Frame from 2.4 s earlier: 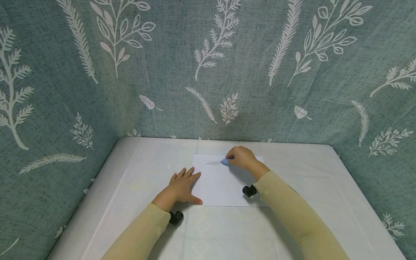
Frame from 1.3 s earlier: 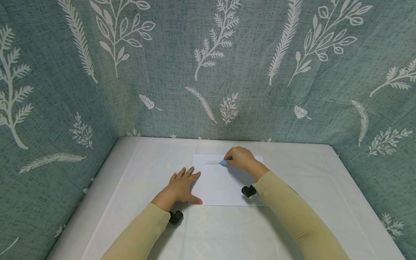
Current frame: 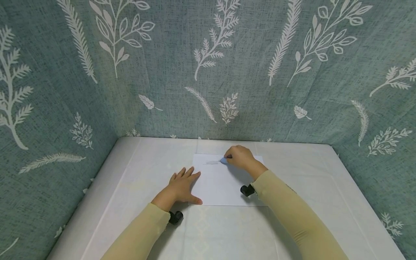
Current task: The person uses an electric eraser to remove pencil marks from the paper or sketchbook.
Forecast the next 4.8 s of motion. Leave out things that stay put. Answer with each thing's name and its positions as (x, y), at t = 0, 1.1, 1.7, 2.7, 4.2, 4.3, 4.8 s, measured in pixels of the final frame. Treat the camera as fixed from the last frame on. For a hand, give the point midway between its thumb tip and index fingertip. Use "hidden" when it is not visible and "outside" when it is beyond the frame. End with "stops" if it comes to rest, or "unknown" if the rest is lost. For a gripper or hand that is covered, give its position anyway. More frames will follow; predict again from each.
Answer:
blue electric eraser: (224, 160) (224, 162) (223, 162) (223, 161) (220, 169) stops
right hand: (220, 160) (219, 160) (219, 161) (218, 160) (215, 167) stops

